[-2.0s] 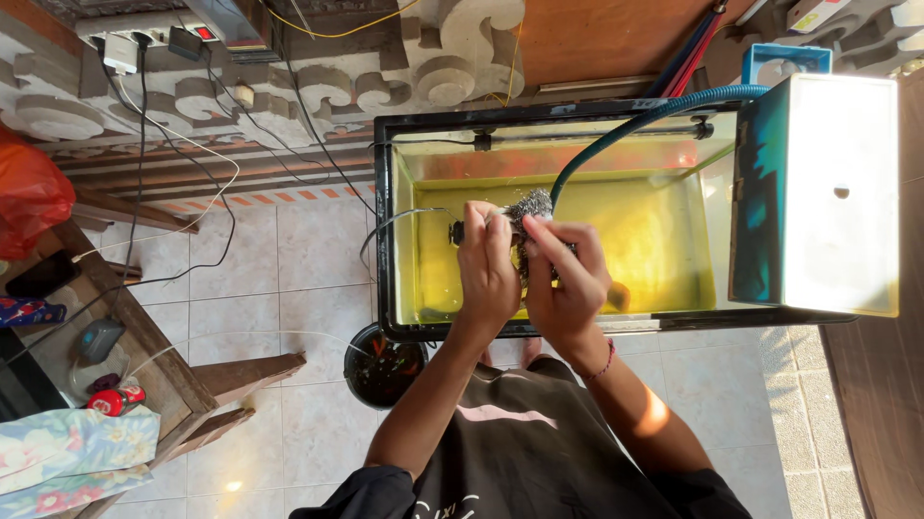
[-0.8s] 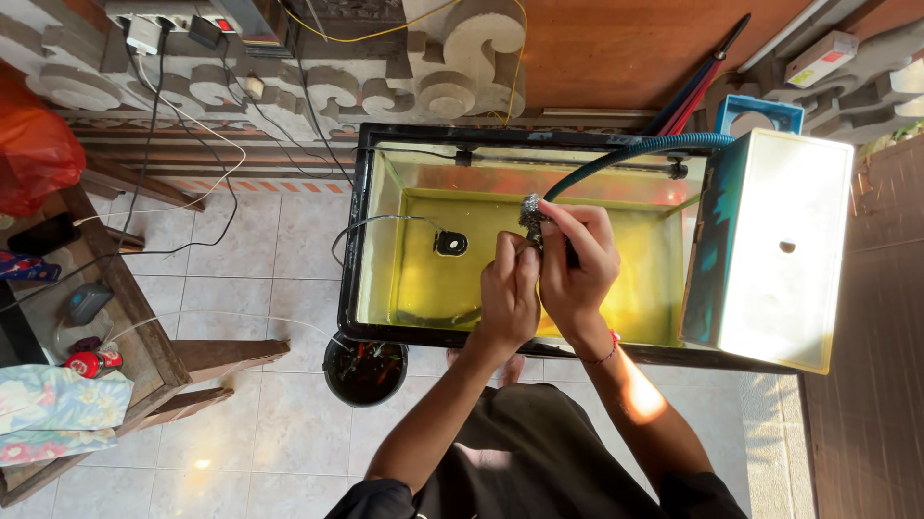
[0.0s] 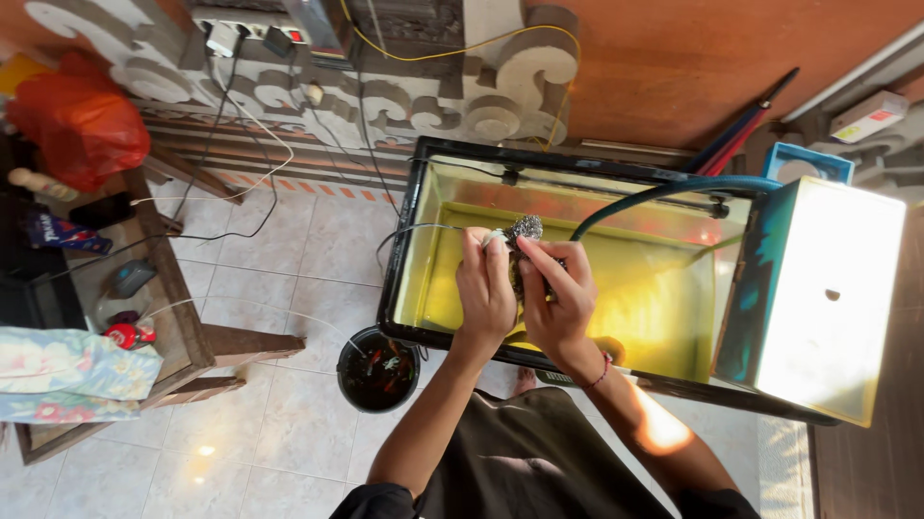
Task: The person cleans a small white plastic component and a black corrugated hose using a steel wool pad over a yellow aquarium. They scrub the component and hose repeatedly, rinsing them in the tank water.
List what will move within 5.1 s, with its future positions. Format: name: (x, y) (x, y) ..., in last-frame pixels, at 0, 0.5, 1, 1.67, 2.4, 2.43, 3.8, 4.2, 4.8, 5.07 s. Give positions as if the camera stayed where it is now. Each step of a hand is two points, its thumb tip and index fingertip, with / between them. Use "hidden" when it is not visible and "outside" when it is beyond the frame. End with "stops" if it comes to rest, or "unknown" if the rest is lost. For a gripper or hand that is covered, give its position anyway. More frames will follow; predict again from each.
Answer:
small white plastic pump fitting: (498, 239) (460, 238) (458, 225) (480, 226) (506, 255) (507, 256) (518, 241) (517, 232) (516, 230) (516, 246)
steel wool pad: (527, 234) (486, 233) (485, 247) (518, 240) (527, 267) (527, 268) (522, 289) (518, 285) (517, 282) (523, 301)
left hand: (493, 239)/(498, 241) (454, 235)/(462, 241) (431, 219)/(447, 223) (479, 224)/(484, 234) (514, 259)/(502, 251) (515, 259)/(502, 251) (540, 254)/(508, 233) (533, 233)/(508, 233) (536, 230)/(508, 236) (529, 258)/(510, 245)
right hand: (529, 258)/(523, 238) (491, 251)/(483, 233) (491, 267)/(479, 253) (533, 262)/(526, 244) (523, 280)/(515, 235) (524, 280)/(515, 234) (524, 275)/(532, 267) (521, 269)/(527, 256) (523, 264)/(526, 253) (523, 282)/(530, 285)

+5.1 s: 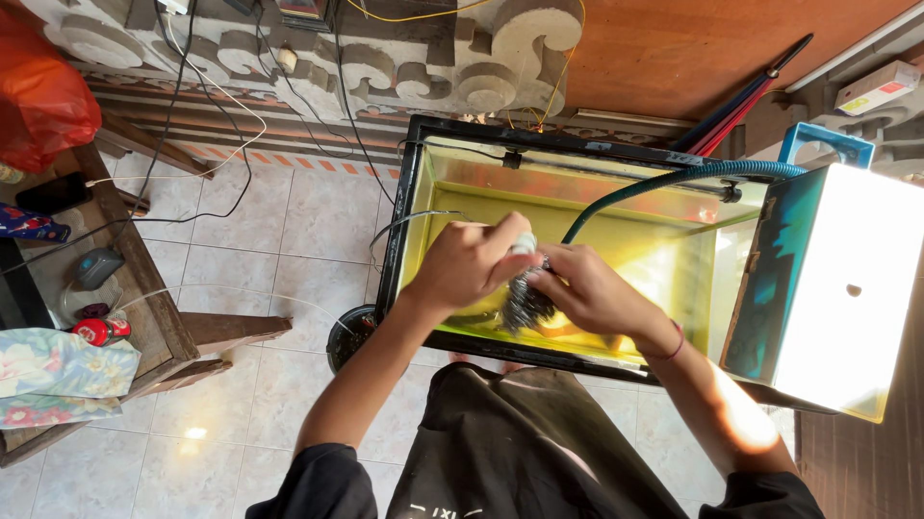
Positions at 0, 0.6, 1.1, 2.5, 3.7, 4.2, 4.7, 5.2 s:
small white plastic pump fitting: (523, 244) (475, 210) (454, 208) (471, 214) (491, 205) (496, 217) (503, 240) (507, 225)
steel wool pad: (528, 298) (559, 214) hidden (534, 221) (546, 230) (546, 245) (555, 247) (555, 251)
left hand: (538, 259)/(515, 241) (454, 184)/(480, 177) (433, 202)/(468, 191) (444, 190)/(472, 206) (514, 211)/(499, 205) (488, 225)/(497, 215) (520, 243)/(510, 230) (509, 240)/(497, 220)
right hand: (529, 280)/(535, 281) (579, 196)/(553, 186) (507, 237)/(502, 229) (520, 225)/(523, 193) (525, 223)/(523, 201) (526, 224)/(535, 211) (533, 226)/(539, 210) (534, 230)/(542, 214)

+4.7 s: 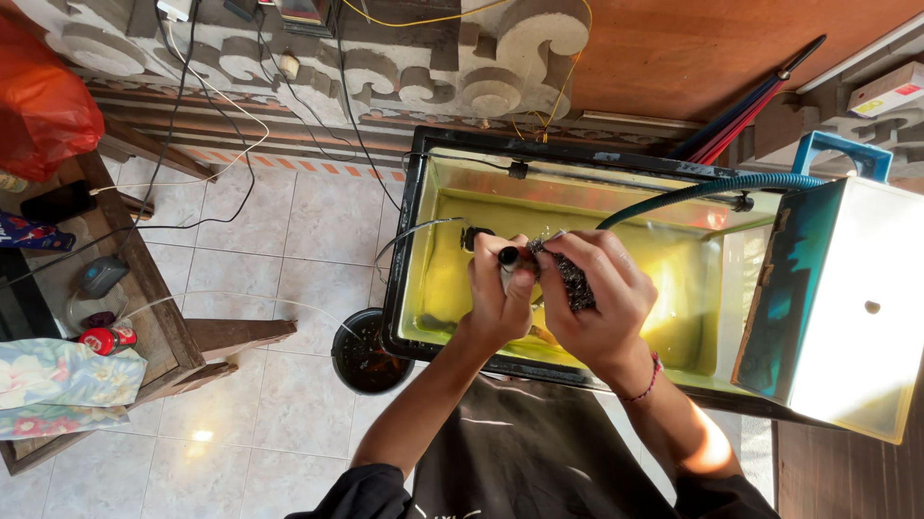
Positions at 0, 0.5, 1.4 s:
small white plastic pump fitting: (513, 261) (517, 246) (511, 242)
left hand: (531, 265)/(519, 249) (520, 263)/(507, 240) (506, 245)/(506, 235)

